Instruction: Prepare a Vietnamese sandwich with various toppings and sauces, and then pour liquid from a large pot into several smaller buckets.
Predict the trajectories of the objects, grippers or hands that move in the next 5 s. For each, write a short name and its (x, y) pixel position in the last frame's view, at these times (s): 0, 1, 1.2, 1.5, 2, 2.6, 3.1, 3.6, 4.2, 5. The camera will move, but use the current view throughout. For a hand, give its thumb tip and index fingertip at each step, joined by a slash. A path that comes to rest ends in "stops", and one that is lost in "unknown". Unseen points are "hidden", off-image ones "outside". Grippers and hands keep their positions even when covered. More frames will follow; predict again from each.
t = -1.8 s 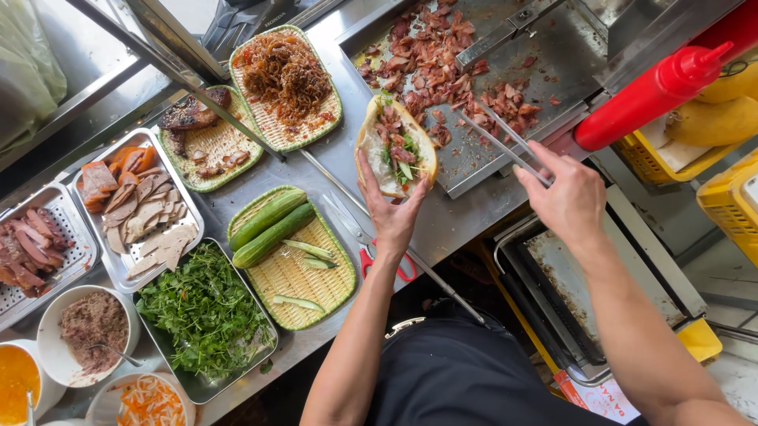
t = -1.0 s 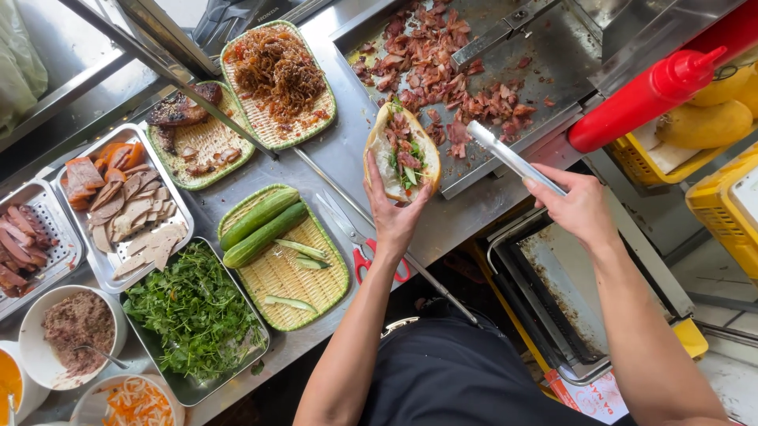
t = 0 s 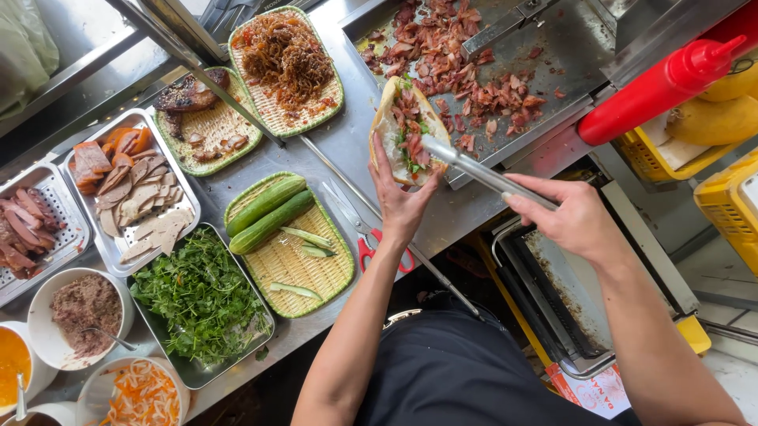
baguette sandwich: (409, 133) (405, 155) (416, 155) (420, 154) (411, 154) (312, 230) outside outside outside outside
metal tongs: (488, 175) (544, 142) (541, 144) (516, 138) (501, 155) (396, 192) outside outside outside outside
left hand: (442, 174)/(375, 135) (438, 197)/(369, 161) (448, 195)/(381, 159) (454, 193)/(386, 157) (445, 189)/(377, 162) (369, 260)/(277, 259) outside outside outside outside
right hand: (515, 203)/(508, 179) (556, 163)/(562, 141) (556, 162)/(555, 143) (532, 160)/(527, 136) (522, 180)/(516, 150) (446, 209)/(433, 175) (199, 407)/(194, 380) (154, 398)/(142, 380) (146, 425)/(130, 406) outside

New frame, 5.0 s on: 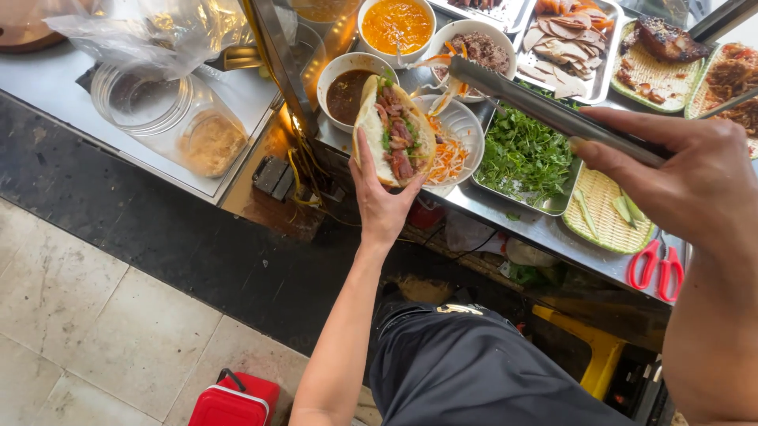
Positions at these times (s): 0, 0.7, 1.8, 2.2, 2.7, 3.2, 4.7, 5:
baguette sandwich: (394, 133) (398, 130) (410, 125) (368, 150) (328, 146) (323, 144) (348, 93) (350, 76)
metal tongs: (557, 114) (491, 178) (561, 167) (539, 167) stops
sauce ladle with brown handle: (399, 122) (399, 122) (399, 122) (399, 122) (392, 94) (411, 70) (453, 55) (452, 86)
bunch of pickled carrot and radish shreds: (448, 73) (396, 112) (410, 122) (370, 147) (327, 141) (324, 139) (348, 89) (346, 88)
left hand: (422, 181)/(360, 130) (438, 177)/(360, 130) (452, 173)/(365, 133) (364, 180)/(324, 154) (297, 185)/(294, 148) (290, 177)/(295, 144) (309, 122)/(321, 94) (301, 100)/(323, 70)
right hand: (578, 156)/(587, 111) (513, 202)/(514, 169) (569, 194)/(585, 175) (514, 180)/(523, 153) (401, 98)/(405, 88) (437, 63)/(437, 62) (503, 52)/(499, 46) (503, 86)/(498, 77)

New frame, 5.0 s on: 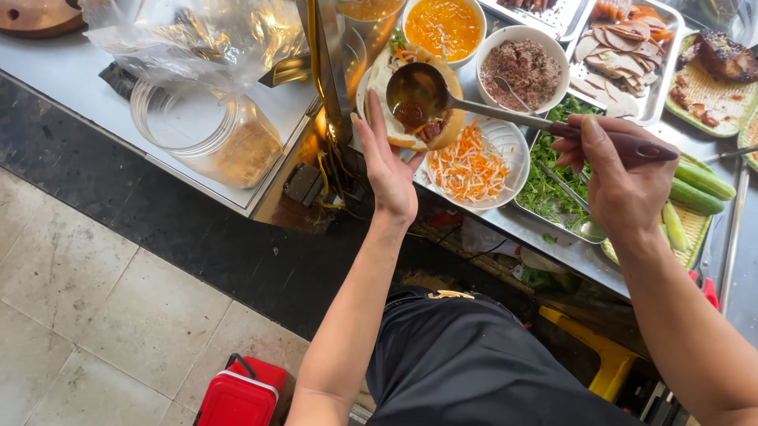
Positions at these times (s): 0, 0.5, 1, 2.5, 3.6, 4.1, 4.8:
baguette sandwich: (409, 101) (411, 130) (388, 144) outside outside hidden hidden
sauce ladle with brown handle: (521, 120) (506, 92) (489, 110) hidden hidden hidden hidden
bunch of pickled carrot and radish shreds: (404, 114) (407, 122) (385, 142) hidden hidden hidden hidden
left hand: (358, 128)/(376, 88) (347, 175)/(369, 123) (329, 170)/(351, 131) outside outside outside outside
right hand: (585, 131)/(578, 117) (565, 135)/(563, 118) (512, 135)/(513, 120) outside outside outside outside

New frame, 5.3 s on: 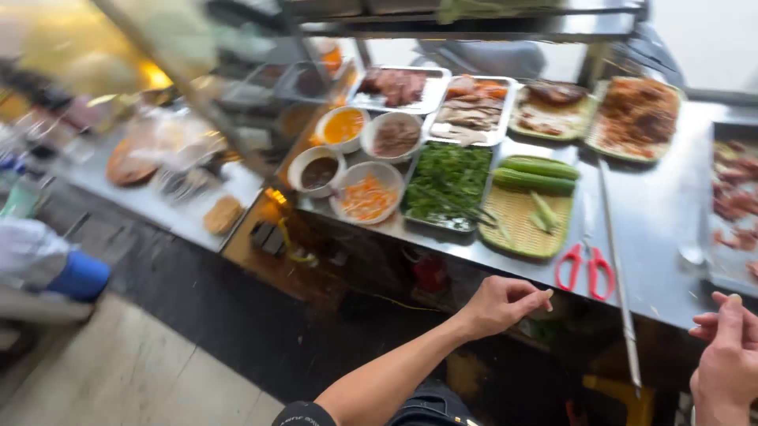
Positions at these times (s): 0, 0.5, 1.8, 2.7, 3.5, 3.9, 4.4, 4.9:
knife with wooden handle: hidden (50, 179) (144, 130) (85, 150) stops
left hand: (544, 299)/(543, 312) (246, 332)/(254, 325) (57, 300)/(64, 296) outside outside outside outside outside
right hand: (733, 305)/(718, 301) (326, 242)/(328, 249) (150, 155)/(162, 138) outside unknown

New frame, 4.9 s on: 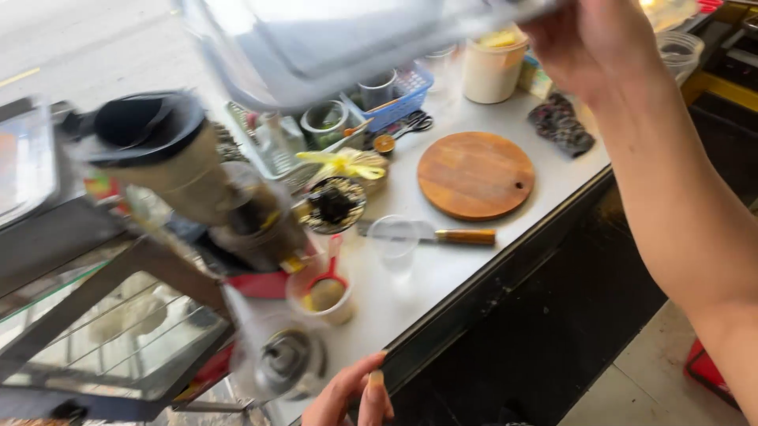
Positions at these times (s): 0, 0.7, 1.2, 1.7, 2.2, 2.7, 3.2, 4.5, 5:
rectangular steel tray: (367, 35) (504, 181) (476, 161) (480, 149) (480, 149) (469, 175) (472, 177) (481, 152) (481, 152)
cream tub of pineapple: (494, 62) (494, 62) (494, 62) (491, 57) (537, 93) (554, 83) stops
bunch of banknotes: hidden hidden hidden hidden hidden hidden hidden (379, 28) outside
left hand: (375, 382)/(377, 358) (512, 227)/(509, 235) (493, 203)/(466, 218) (497, 158)/(478, 163) (505, 132)/(483, 138) (446, 196)/(415, 189) (441, 208)/(415, 196) (441, 215)/(413, 205) unknown
right hand: outside/(574, 3) (592, 182)/(575, 178) (541, 145)/(537, 150) (515, 50)/(513, 64) (589, 79)/(577, 85) (557, 44)/(557, 37) (462, 44)/(459, 46) (387, 30)/(383, 32) outside

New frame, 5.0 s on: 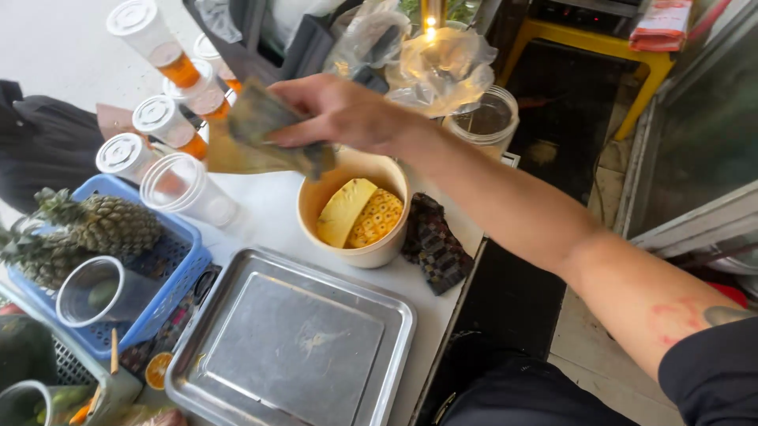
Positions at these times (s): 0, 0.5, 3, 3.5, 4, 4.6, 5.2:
bunch of banknotes: (267, 136) (506, 85) hidden hidden hidden hidden hidden
right hand: (280, 144)/(261, 128) (511, 86)/(505, 86) unknown

